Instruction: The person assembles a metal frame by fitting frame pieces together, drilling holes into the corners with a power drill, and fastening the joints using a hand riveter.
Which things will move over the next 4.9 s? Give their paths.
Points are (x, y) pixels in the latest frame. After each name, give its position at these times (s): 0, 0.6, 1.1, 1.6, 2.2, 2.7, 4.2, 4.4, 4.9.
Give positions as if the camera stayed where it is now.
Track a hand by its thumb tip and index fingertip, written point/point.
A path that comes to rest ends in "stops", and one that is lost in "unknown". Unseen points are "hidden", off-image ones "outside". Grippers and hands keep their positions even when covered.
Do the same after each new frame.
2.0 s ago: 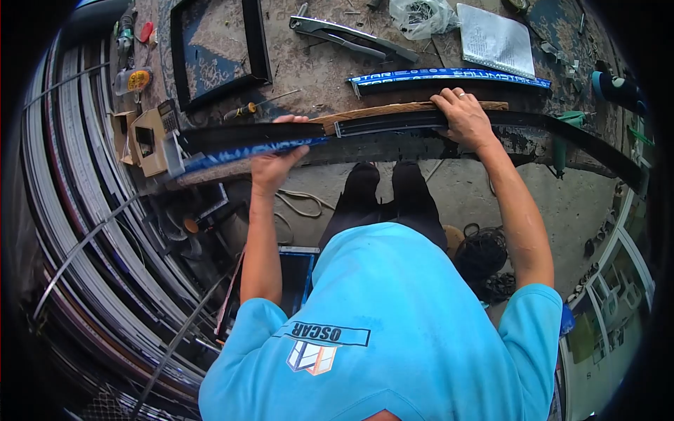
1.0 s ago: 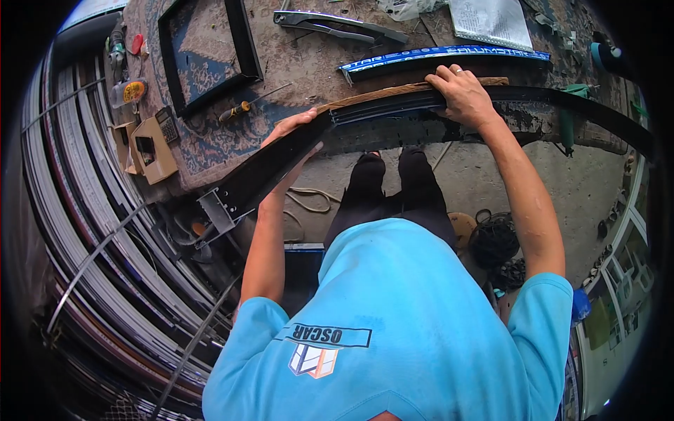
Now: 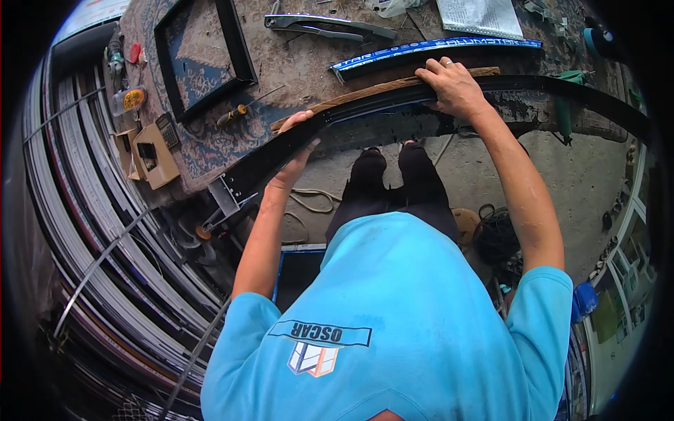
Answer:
short black aluminium frame piece: (268, 166) (268, 181) (289, 191) (342, 173) (326, 158) (346, 176) (282, 185) (282, 187) (286, 194)
L-shaped black aluminium frame section: (487, 86) (475, 86) (469, 86) (358, 113) (358, 113) (358, 113) (432, 73) (430, 74) (422, 77)
left hand: (320, 140)/(307, 114) (330, 127)/(324, 105) (329, 126)/(322, 107) (320, 123)/(318, 108) (288, 143)/(259, 116) (326, 132)/(320, 121) (336, 125)/(314, 122) stops
right hand: (435, 101)/(419, 72) (435, 101)/(419, 71) (437, 102)/(417, 66) (316, 159)/(285, 139) (313, 160)/(298, 133) (313, 148)/(290, 135) (340, 118)/(336, 104) (335, 120)/(332, 108) (332, 122)/(328, 111)

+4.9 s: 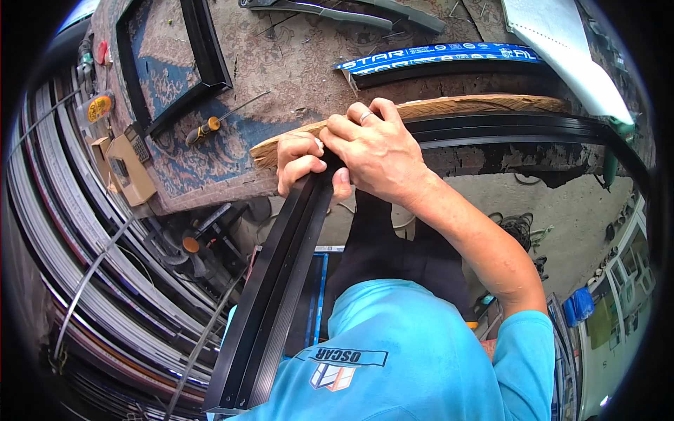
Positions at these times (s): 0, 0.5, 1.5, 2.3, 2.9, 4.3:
short black aluminium frame piece: (276, 284) (278, 287) (294, 280) (296, 275) (272, 259) (256, 267)
L-shaped black aluminium frame section: (516, 129) (511, 129) (512, 124) (507, 128) (525, 135) (532, 140)
left hand: (349, 167)/(317, 167) (349, 171)/(322, 166) (353, 170)/(330, 161) (326, 156)/(329, 136) (325, 151)/(326, 136) (330, 158)/(324, 138)
right hand: (340, 157)/(334, 140) (341, 156)/(335, 141) (355, 161)/(356, 139) (356, 150)/(352, 133) (359, 153)/(351, 132) (330, 186)/(311, 160)

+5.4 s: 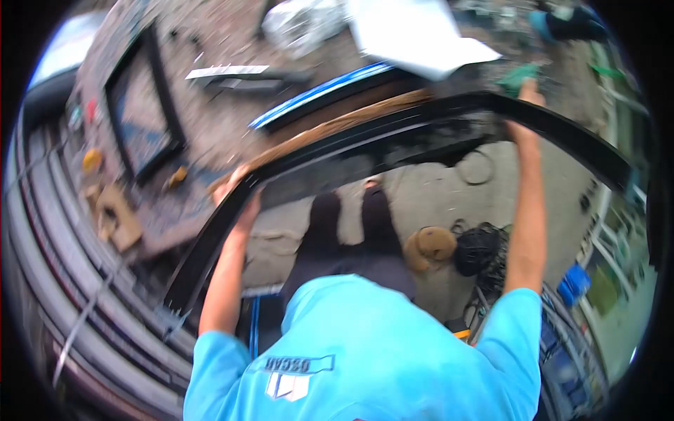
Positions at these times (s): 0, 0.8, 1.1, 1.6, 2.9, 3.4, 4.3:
short black aluminium frame piece: (209, 244) (209, 260) (215, 263) (222, 270) stops
L-shaped black aluminium frame section: (432, 112) (373, 126) (370, 126) (368, 124) (374, 116) (375, 118) (385, 118)
green power drill: (518, 80) (440, 227) (324, 171) (308, 159) (294, 163) stops
right hand: (509, 89)/(525, 85) (468, 245)/(452, 211) (337, 183)/(337, 163) (317, 163)/(322, 156) (319, 184)/(304, 146) (321, 187)/(299, 146) (317, 185)/(304, 148)

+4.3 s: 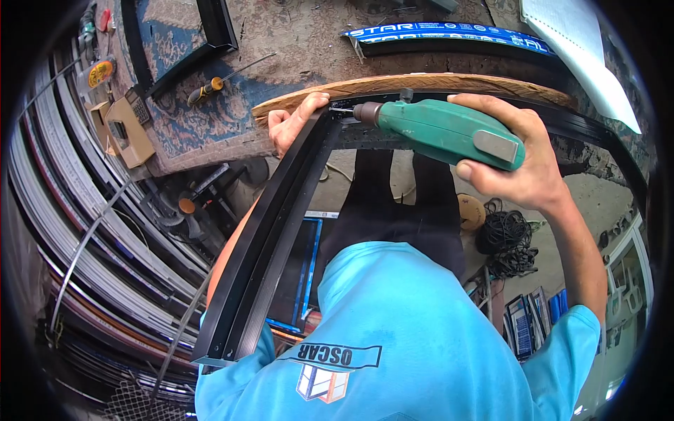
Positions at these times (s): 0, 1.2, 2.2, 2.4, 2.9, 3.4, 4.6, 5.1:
short black aluminium frame piece: (269, 229) (272, 232) (258, 225) (256, 225) (250, 224) (270, 225) (258, 218) (267, 219)
L-shaped black aluminium frame section: (548, 118) (540, 117) (551, 126) (555, 127) (549, 128) (558, 129) (551, 132) (551, 128)
green power drill: (451, 132) (454, 126) (447, 139) (447, 142) (434, 151) (437, 149) (439, 161) (434, 156)
left hand: (325, 116)/(325, 105) (330, 119)/(322, 101) (332, 121)/(329, 103) (328, 121)/(330, 106) (334, 122)/(330, 105) (332, 119)/(330, 108) (340, 123)/(330, 102) (337, 122)/(330, 108)
right hand: (465, 172)/(453, 107) (478, 146)/(458, 106) (462, 175)/(452, 108) (459, 179)/(450, 112) (449, 179)/(440, 111) (448, 185)/(447, 117) (447, 190)/(445, 126) (442, 186)/(443, 120)

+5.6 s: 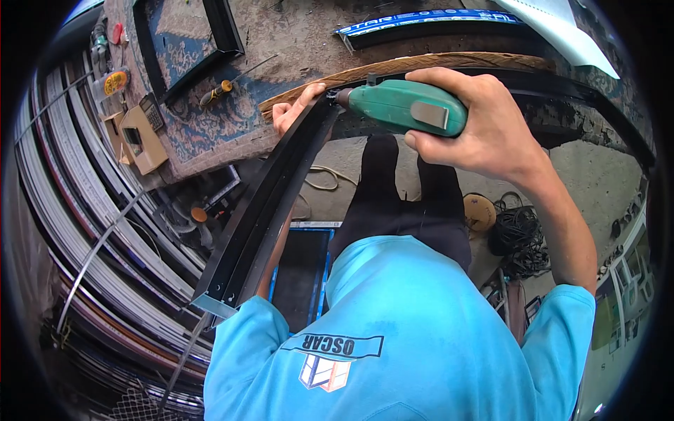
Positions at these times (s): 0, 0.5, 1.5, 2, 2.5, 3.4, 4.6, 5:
short black aluminium frame piece: (263, 200) (255, 185) (277, 165) (296, 173) (312, 169) (337, 181) (356, 182) (357, 187)
L-shaped black aluminium frame section: (521, 84) (552, 96) (564, 97) (543, 85) (528, 84) (474, 57) stops
green power drill: (406, 106) (490, 150) (626, 117) stops
metal hand riveter: outside outside outside outside outside outside outside (362, 2)
left hand: (338, 111)/(327, 90) (340, 110)/(325, 86) (339, 112)/(325, 92) (334, 106)/(317, 86) (338, 110)/(328, 86) (322, 95)/(321, 83) stops
right hand: (421, 137)/(416, 87) (500, 193)/(491, 122) (608, 138)/(611, 138) (491, 87)/(474, 58) (491, 86)/(471, 52) outside (305, 24)/(324, 17) outside

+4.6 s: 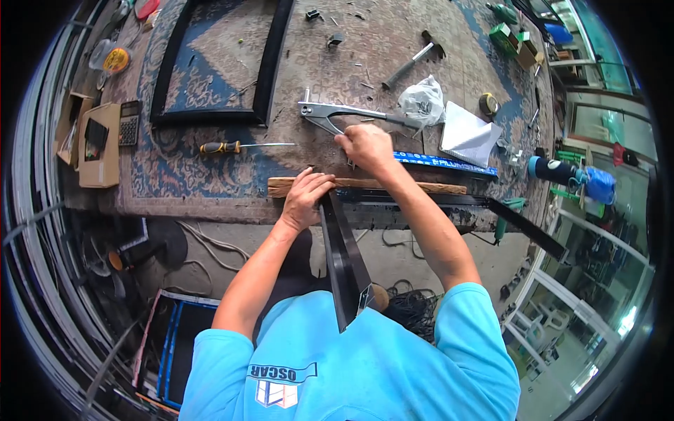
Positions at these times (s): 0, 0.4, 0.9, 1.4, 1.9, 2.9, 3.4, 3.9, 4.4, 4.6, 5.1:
short black aluminium frame piece: (342, 258) (344, 261) (355, 259) (362, 260) (367, 263) (368, 261) (368, 260) (367, 253) (365, 249) (363, 253) (330, 262)
metal hand riveter: (353, 118) (351, 122) (351, 122) (351, 122) (351, 122) (351, 122) (339, 149) (356, 129) (365, 108) (365, 105) (376, 102)
right hand: (340, 137)/(350, 137) (422, 107)/(422, 105) (426, 100)/(428, 97) (312, 70)/(311, 71) (306, 76)/(309, 74) (283, 116)/(282, 113) (309, 142)/(312, 124) (353, 143)/(356, 126) (363, 118)/(366, 111) (358, 114)/(360, 99) (383, 131)/(390, 91)

